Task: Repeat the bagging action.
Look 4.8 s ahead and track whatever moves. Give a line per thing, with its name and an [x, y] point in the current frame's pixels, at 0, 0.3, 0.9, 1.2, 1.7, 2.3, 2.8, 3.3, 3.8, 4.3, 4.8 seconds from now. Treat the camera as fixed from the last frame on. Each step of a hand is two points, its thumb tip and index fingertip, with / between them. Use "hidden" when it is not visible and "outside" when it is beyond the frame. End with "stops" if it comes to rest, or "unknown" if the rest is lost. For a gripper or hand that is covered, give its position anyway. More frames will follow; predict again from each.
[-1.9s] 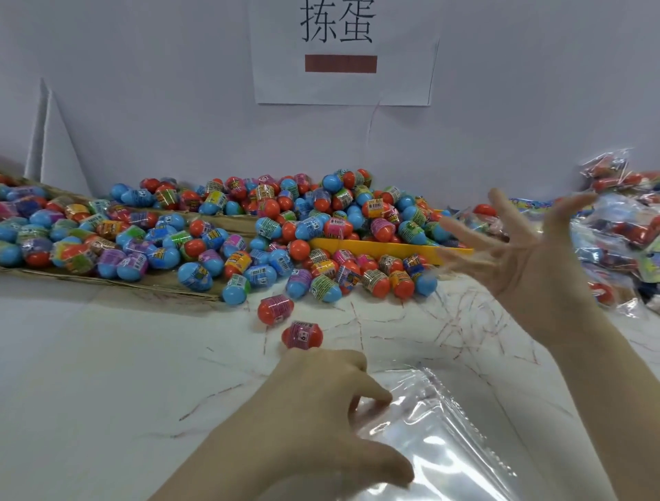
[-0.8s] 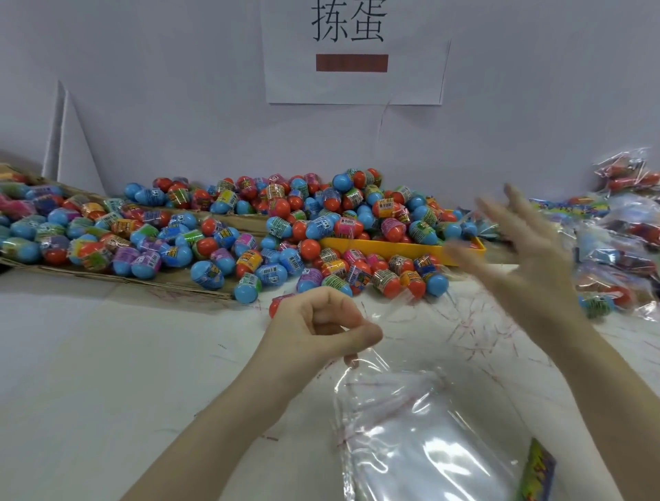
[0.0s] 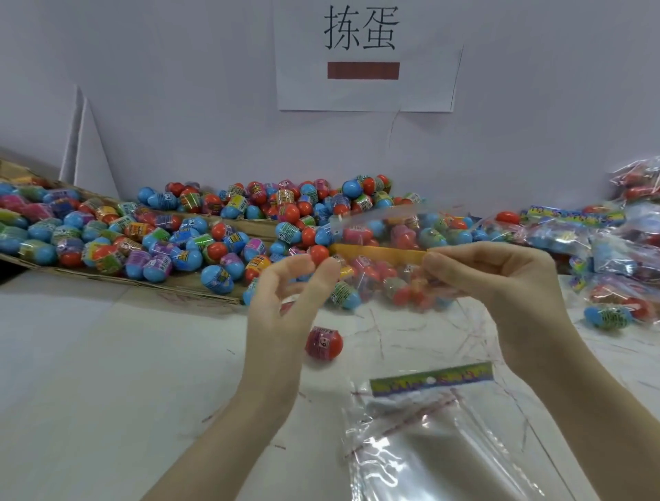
clear bag with colorful header: [412, 305] [377, 325] [352, 288] [372, 292] [326, 309] [279, 289] [337, 293] [335, 300] [357, 308] [376, 336] [383, 340]
red egg with pink label: [324, 344] [324, 344] [324, 344] [324, 344] [324, 344] [368, 308] [389, 256] [370, 266] [382, 263] [393, 283] [393, 309]
left hand: [354, 266]/[324, 256] [371, 299]/[388, 295] [355, 286]/[350, 274] [368, 300]/[364, 251] [311, 266]/[317, 275] [277, 254]/[270, 251] [373, 298]/[355, 307] [378, 306]/[349, 282] [415, 327]/[376, 275] [414, 338]/[402, 295] [441, 355]/[416, 291]
right hand: [427, 267]/[422, 257] [410, 297]/[386, 286] [337, 322]/[329, 274] [382, 278]/[354, 261] [403, 254]/[363, 266] [352, 307]/[344, 272] [352, 289]/[377, 232] [364, 289]/[366, 245] [382, 292]/[366, 237] [384, 311]/[372, 253] [405, 319]/[363, 280]

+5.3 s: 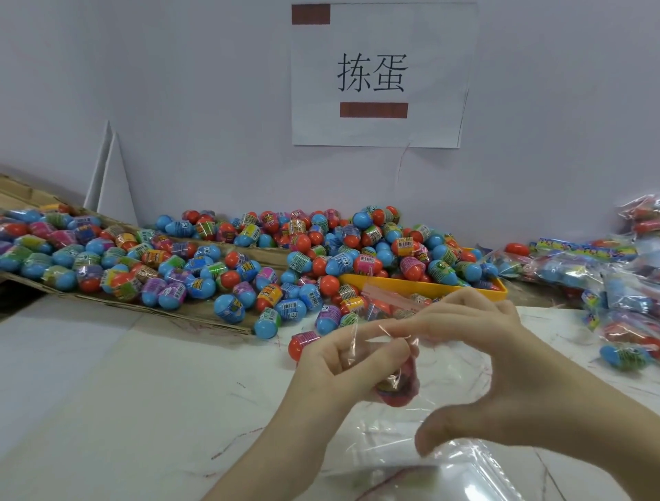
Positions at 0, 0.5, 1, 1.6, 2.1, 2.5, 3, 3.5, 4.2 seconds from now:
clear bag with colorful header: [397, 398] [391, 415] [395, 408] [398, 405] [398, 409] [390, 417] [397, 430] [402, 420] [405, 415]
red egg with pink label: [396, 382] [376, 412] [367, 398] [371, 396] [368, 400] [369, 416] [377, 452] [379, 447] [376, 445]
red egg with brown-orange label: hidden hidden hidden [399, 312] [414, 355] [422, 392] [425, 449] [426, 443] [425, 441]
red egg with pink label: [304, 346] [304, 346] [304, 346] [304, 346] [304, 346] [304, 346] [304, 346] [338, 214] [408, 326]
left hand: [431, 363]/[423, 326] [438, 403]/[431, 363] [416, 406]/[393, 338] [418, 401]/[405, 344] [423, 394]/[421, 341] [406, 380]/[410, 342] [417, 394]/[414, 364] [409, 377]/[404, 354] [405, 376]/[419, 361]
right hand: [419, 475]/[368, 332] [403, 379]/[381, 398] [406, 326]/[409, 302] [406, 307]/[371, 283] [401, 334]/[380, 350] [406, 324]/[386, 372] unknown

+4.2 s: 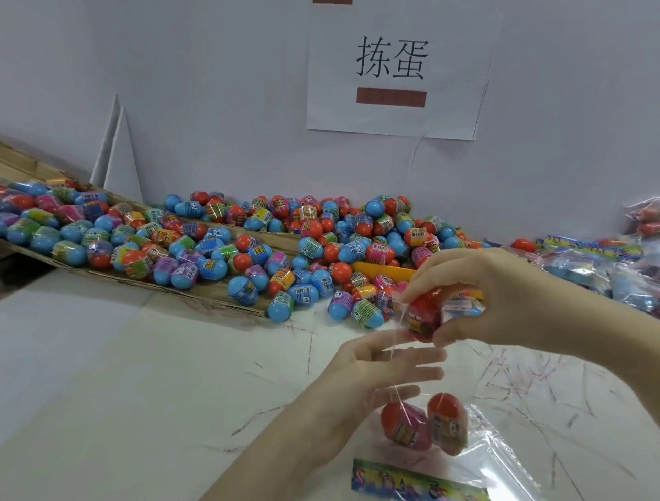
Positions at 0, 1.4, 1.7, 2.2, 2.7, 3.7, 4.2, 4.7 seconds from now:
clear bag with colorful header: [428, 398] [413, 406] [416, 405] [419, 414] [414, 409] [428, 411] [425, 421] [425, 428]
red egg with pink label: [406, 425] [396, 435] [395, 433] [393, 436] [389, 432] [399, 433] [396, 450] [403, 461]
red egg with brown-orange label: [448, 422] [440, 438] [438, 433] [438, 443] [432, 438] [442, 439] [443, 460] [450, 473]
red egg with pink label: [424, 314] [414, 392] [410, 389] [406, 393] [403, 384] [396, 375] [397, 397] [402, 411]
blue egg with green label: [367, 314] [396, 233] [431, 292] [434, 344] [433, 350] [440, 378] [443, 396] [451, 408]
left hand: [429, 360]/[442, 346] [429, 364]/[422, 353] [426, 358]/[426, 341] [423, 352]/[437, 347] [404, 335]/[423, 333] [453, 401]/[429, 360] [408, 333]/[429, 336] [415, 330]/[447, 337]
right hand: [414, 342]/[388, 300] [374, 247]/[372, 218] [430, 322]/[405, 284] [418, 340]/[384, 311] [433, 362]/[403, 339] [420, 327]/[420, 353] [430, 340]/[420, 332] [411, 330]/[405, 310]

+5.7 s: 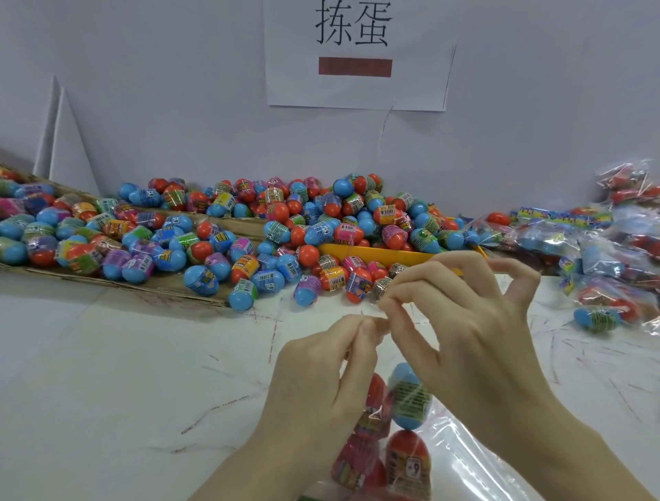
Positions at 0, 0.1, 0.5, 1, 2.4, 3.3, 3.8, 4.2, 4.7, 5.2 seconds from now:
clear bag with colorful header: [384, 418] [386, 417] [394, 403] [400, 404] [384, 397] [379, 390] [382, 374] [382, 376] [381, 368] [378, 370]
red egg with pink label: [358, 465] [359, 464] [380, 445] [378, 446] [365, 432] [357, 421] [359, 406] [361, 405] [362, 397] [357, 400]
red egg with brown-orange label: [408, 465] [409, 464] [421, 427] [422, 431] [409, 420] [402, 417] [403, 405] [404, 403] [405, 399] [400, 401]
red egg with pink label: [373, 405] [374, 404] [375, 388] [378, 389] [366, 379] [355, 370] [358, 356] [358, 358] [359, 349] [355, 351]
blue egg with green label: [409, 396] [410, 396] [402, 364] [406, 368] [396, 358] [393, 356] [394, 347] stops
left hand: [376, 325]/[403, 326] [377, 325]/[408, 327] [353, 300]/[386, 325] [354, 315]/[390, 321] [329, 296]/[365, 309] [340, 278]/[360, 295] [352, 326]/[366, 325] [351, 334]/[349, 328] [344, 323]/[348, 320] [332, 320]/[336, 309]
right hand: [389, 291]/[388, 301] [387, 292]/[386, 303] [550, 264]/[545, 273] [383, 312]/[378, 259] [480, 332]/[546, 199] [410, 335]/[388, 328] [415, 325]/[394, 319] [415, 332]/[398, 323] [419, 329]/[402, 320] [415, 332]/[402, 324]

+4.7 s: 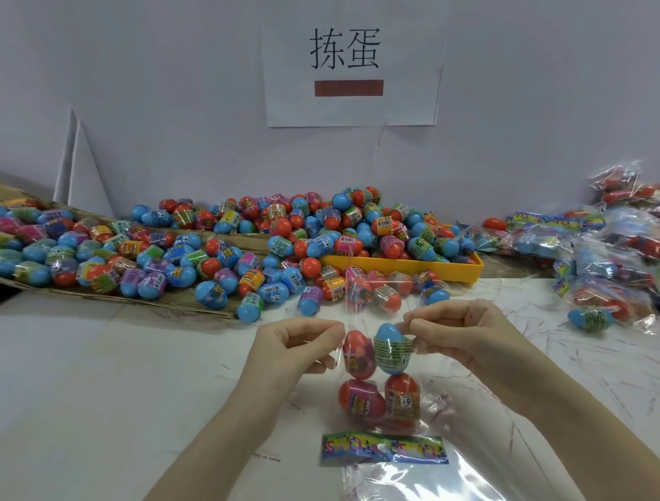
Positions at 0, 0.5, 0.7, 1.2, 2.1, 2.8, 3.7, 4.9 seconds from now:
clear bag with colorful header: [379, 372] [377, 374] [375, 373] [375, 373] [375, 394] [371, 404] [396, 437] outside
red egg with pink label: [362, 400] [358, 402] [360, 403] [357, 401] [355, 420] [351, 426] [370, 456] hidden
red egg with brown-orange label: [402, 400] [399, 402] [400, 402] [397, 401] [398, 417] [394, 422] [415, 447] hidden
red egg with pink label: [358, 354] [355, 357] [354, 358] [357, 356] [353, 371] [348, 376] [362, 401] hidden
blue egg with green label: [391, 348] [388, 350] [389, 351] [389, 348] [386, 360] [381, 364] [391, 386] hidden
left hand: [344, 331]/[348, 328] [333, 328]/[337, 318] [339, 331]/[346, 328] [334, 333]/[341, 325] [332, 353]/[342, 340] [324, 358]/[330, 337] [347, 412]/[340, 379] [376, 315]/[377, 328]
right hand: [413, 334]/[397, 326] [409, 337]/[397, 330] [413, 338]/[399, 329] [409, 340]/[405, 326] [403, 343]/[396, 330] [414, 352]/[402, 339] [432, 365]/[409, 341] [397, 355]/[459, 216]

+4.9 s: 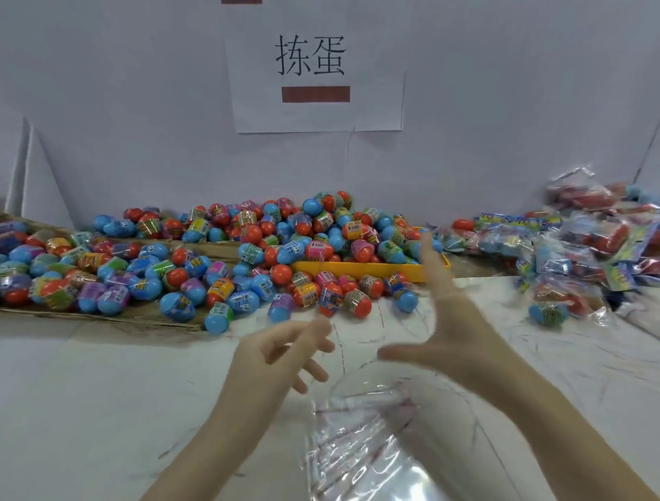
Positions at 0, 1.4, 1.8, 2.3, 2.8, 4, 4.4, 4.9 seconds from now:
clear bag with colorful header: [382, 460] outside outside [378, 344] [401, 284] [355, 371] [358, 396] [348, 393]
left hand: [335, 322]/[340, 334] [235, 302]/[221, 335] [243, 292]/[238, 340] [251, 301]/[258, 273] [236, 295]/[236, 287] [345, 322]/[344, 310] [351, 362]/[341, 361] [346, 365]/[339, 338]
right hand: [362, 359]/[418, 221] outside/[371, 467] [368, 487]/[368, 467] [410, 294]/[406, 288] [446, 255]/[444, 254] [387, 301]/[363, 301] [373, 321]/[363, 325] [335, 300]/[340, 288]

